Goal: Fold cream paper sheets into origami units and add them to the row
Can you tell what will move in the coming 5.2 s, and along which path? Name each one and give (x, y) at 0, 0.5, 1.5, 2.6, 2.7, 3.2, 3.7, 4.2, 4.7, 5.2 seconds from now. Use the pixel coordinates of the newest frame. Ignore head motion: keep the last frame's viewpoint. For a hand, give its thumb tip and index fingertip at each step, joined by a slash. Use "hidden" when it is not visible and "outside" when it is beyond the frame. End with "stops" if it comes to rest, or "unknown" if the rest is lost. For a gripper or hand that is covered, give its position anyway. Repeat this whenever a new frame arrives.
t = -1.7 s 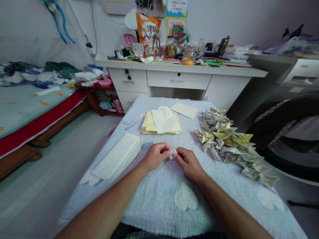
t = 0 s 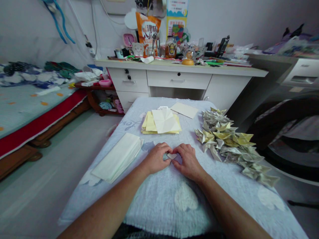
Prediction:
left hand: (169, 159)/(173, 156) (171, 158)/(172, 157) (170, 154)/(170, 156) (169, 152)/(169, 155) (169, 152)/(169, 155) (168, 152)/(168, 154) (170, 153)/(167, 153) stops
right hand: (174, 161)/(172, 154) (173, 159)/(172, 154) (173, 154)/(172, 155) (175, 152)/(174, 154) (174, 152)/(174, 155) (174, 151)/(176, 153) (174, 152)/(175, 152) (177, 151)/(178, 152) (176, 151)/(176, 153) (174, 155)/(176, 151)

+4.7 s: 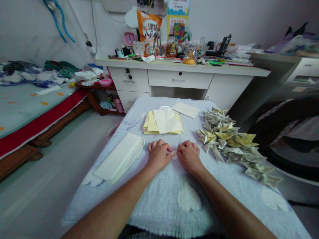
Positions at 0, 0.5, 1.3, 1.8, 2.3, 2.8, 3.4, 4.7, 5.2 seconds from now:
left hand: (173, 154)/(171, 152) (174, 155)/(172, 153) (174, 151)/(174, 150) (175, 152)/(174, 151) (176, 153)/(174, 154) (176, 152)/(172, 150) (175, 152)/(174, 150) (171, 157)/(173, 161) (174, 157)/(174, 160)
right hand: (178, 151)/(178, 153) (176, 155)/(178, 151) (177, 153)/(177, 155) (177, 152)/(177, 157) (177, 152)/(178, 156) (174, 153)/(175, 154) (176, 154)/(176, 155) (176, 160)/(176, 160) (175, 158)/(176, 159)

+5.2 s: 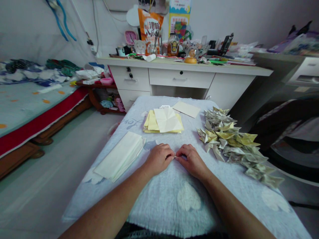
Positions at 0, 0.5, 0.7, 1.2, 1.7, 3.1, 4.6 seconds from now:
left hand: (174, 157)/(174, 160) (173, 155)/(171, 157) (173, 154)/(171, 157) (172, 155)/(172, 153) (174, 156)/(174, 155) (175, 154)/(174, 152) (177, 153)/(176, 152)

